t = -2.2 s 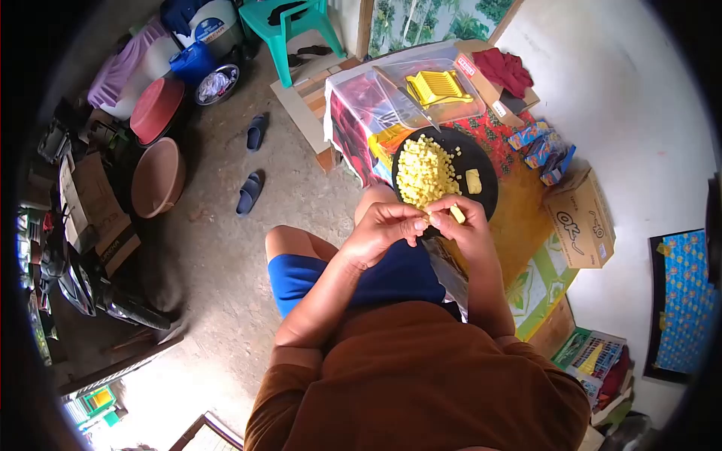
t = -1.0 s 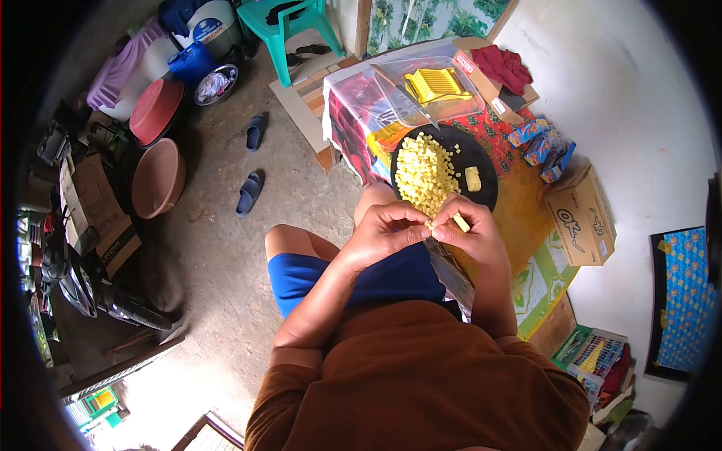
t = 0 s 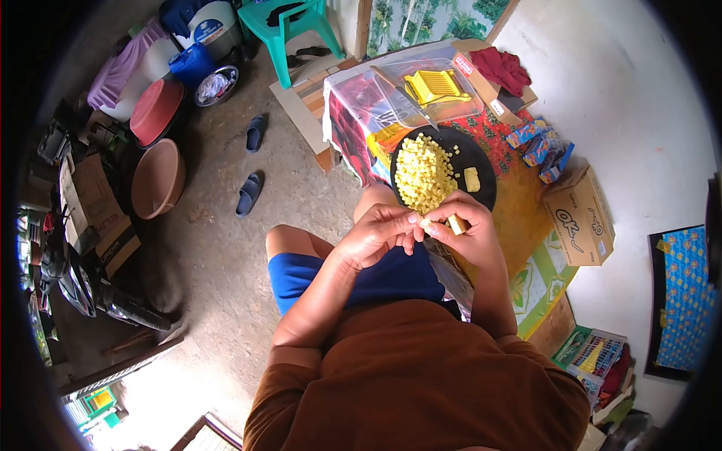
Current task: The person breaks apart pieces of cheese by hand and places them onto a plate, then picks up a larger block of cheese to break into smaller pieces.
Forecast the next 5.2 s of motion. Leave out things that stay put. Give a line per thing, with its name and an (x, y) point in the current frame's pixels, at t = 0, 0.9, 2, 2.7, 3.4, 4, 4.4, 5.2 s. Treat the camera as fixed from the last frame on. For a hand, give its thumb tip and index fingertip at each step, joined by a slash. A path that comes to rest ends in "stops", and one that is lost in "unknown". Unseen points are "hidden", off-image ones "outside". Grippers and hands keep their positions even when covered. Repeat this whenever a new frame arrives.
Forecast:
pale yellow sliced cheese piece: (456, 224) (473, 204) (443, 201) (456, 197) (463, 195) (480, 198) (476, 206) (473, 196)
left hand: (414, 219)/(422, 225) (418, 208)/(424, 211) (433, 200)/(438, 199) (446, 184)/(448, 187) (449, 181)/(449, 190) (452, 205)/(451, 198) (450, 206)/(450, 200) (461, 188)/(459, 193)
right hand: (430, 229)/(432, 218) (465, 206)/(466, 200) (450, 204)/(446, 180) (466, 198)/(464, 180) (457, 199)/(462, 187) (475, 198)/(477, 191) (474, 205)/(473, 199) (469, 199)/(470, 189)

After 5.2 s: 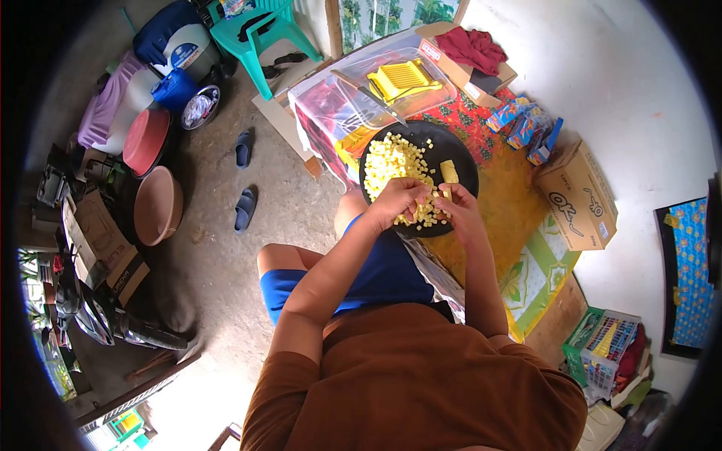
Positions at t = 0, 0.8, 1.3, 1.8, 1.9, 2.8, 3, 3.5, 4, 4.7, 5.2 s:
pale yellow sliced cheese piece: (443, 195) (441, 191) (441, 188) (442, 184) (441, 184) (434, 181) (435, 190) (436, 180) (435, 177) stops
left hand: (428, 189)/(428, 194) (419, 183)/(416, 180) (424, 185)/(423, 185) (425, 181)/(423, 178) (432, 183)/(429, 183) (413, 179)/(410, 180) (411, 176)/(410, 178) (423, 182)/(425, 185) (410, 178)/(413, 180) (412, 177)/(410, 177) (422, 176)/(421, 189)
right hand: (438, 199)/(441, 187) (435, 197)/(438, 184) (436, 192)/(438, 182) (435, 190)/(439, 179) (434, 190)/(438, 178) (426, 183)/(427, 178) (434, 178)/(433, 171) (429, 190)/(431, 171) (432, 185)/(433, 170) (433, 181)/(436, 165) (432, 180)/(435, 161)

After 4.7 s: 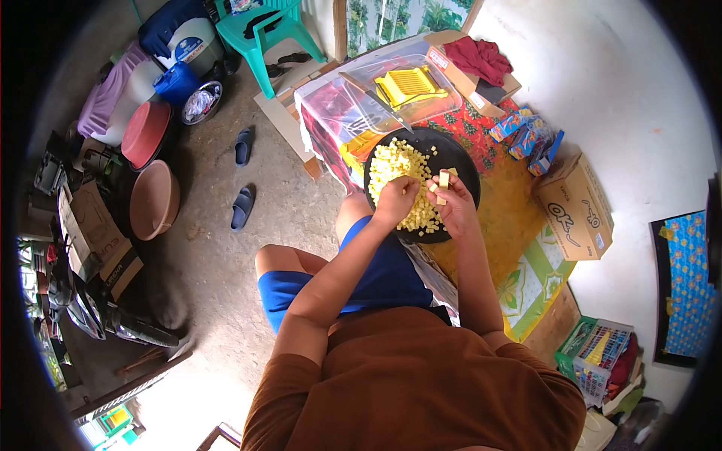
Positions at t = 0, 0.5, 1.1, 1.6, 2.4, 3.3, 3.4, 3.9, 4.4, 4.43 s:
pale yellow sliced cheese piece: (442, 183) (443, 180) (446, 182) (446, 182) (438, 180) (425, 185) (424, 189) stops
left hand: (417, 183)/(415, 184) (429, 183)/(427, 195) (433, 188)/(431, 193) (432, 189)/(431, 193) (413, 192)/(411, 189) (421, 184)/(420, 183) (422, 185)/(422, 184) (421, 189)/(425, 188) stops
right hand: (439, 189)/(442, 172) (438, 187)/(442, 169) (443, 185)/(445, 172) (441, 185)/(446, 173) (432, 181)/(437, 176) stops

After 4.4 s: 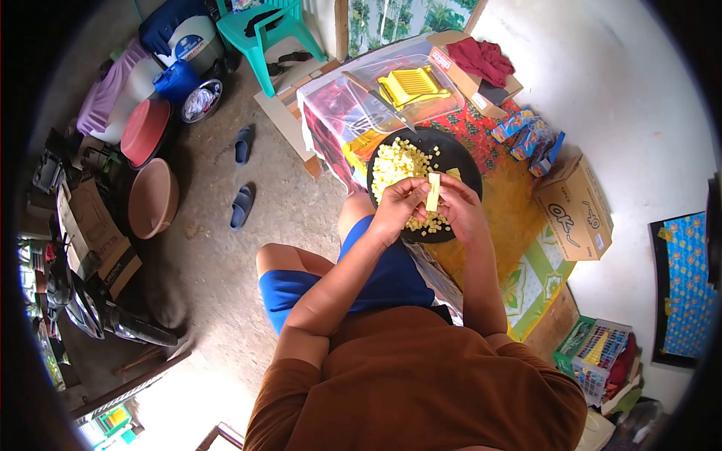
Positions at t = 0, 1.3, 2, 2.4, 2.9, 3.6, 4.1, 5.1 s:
pale yellow sliced cheese piece: (433, 193) (443, 192) (443, 190) (447, 188) (450, 188) (454, 188) (453, 188) (453, 181)
left hand: (425, 186)/(431, 188) (429, 195)/(434, 192) (422, 191)/(428, 196) (423, 186)/(428, 186) (434, 185)/(435, 190) (428, 182)/(430, 178) (430, 177)/(428, 173) (440, 180)/(439, 182)
right hand: (442, 190)/(436, 176) (440, 191)/(437, 183) (451, 189)/(450, 182) (455, 189)/(453, 182) (453, 187)/(453, 181) (456, 188)/(458, 182) (455, 189)/(456, 182) (453, 182)/(455, 176)

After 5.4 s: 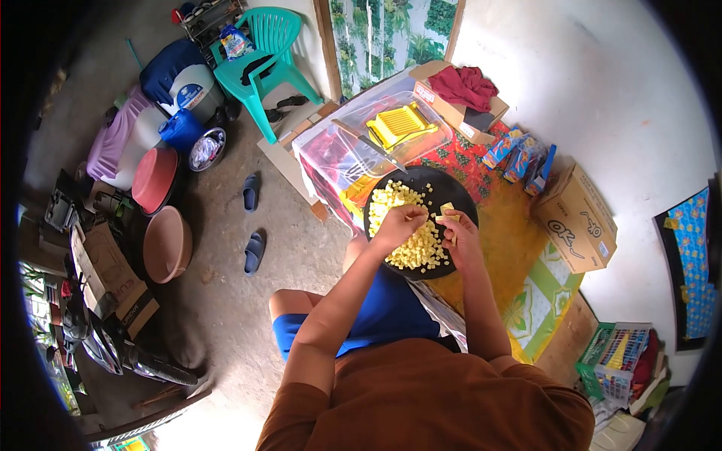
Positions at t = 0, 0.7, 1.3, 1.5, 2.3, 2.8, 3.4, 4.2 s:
left hand: (425, 219)/(425, 215) (433, 214)/(432, 217) (423, 213)/(421, 208) (417, 211)/(414, 209) (419, 210)/(420, 211) (414, 207)/(410, 206) (427, 210)/(429, 212) (417, 214)/(413, 213)

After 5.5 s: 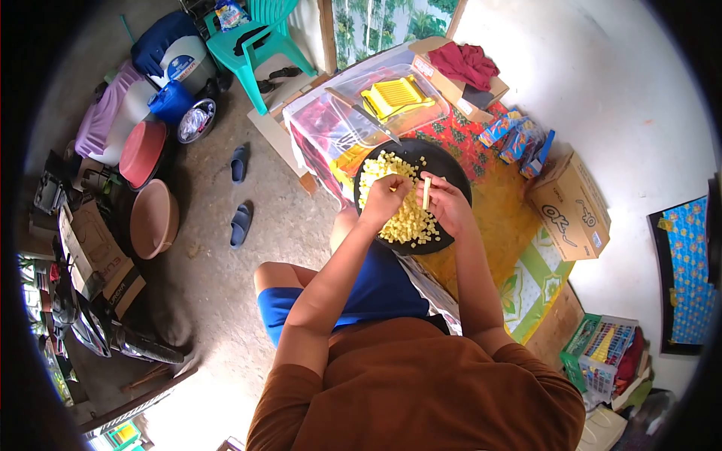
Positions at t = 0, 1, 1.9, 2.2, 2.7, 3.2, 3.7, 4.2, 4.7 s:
right hand: (432, 186)/(424, 174) (429, 193)/(426, 185) (428, 185)/(428, 180) (424, 187)/(423, 183) (423, 190)/(421, 183) (427, 190)/(424, 184) stops

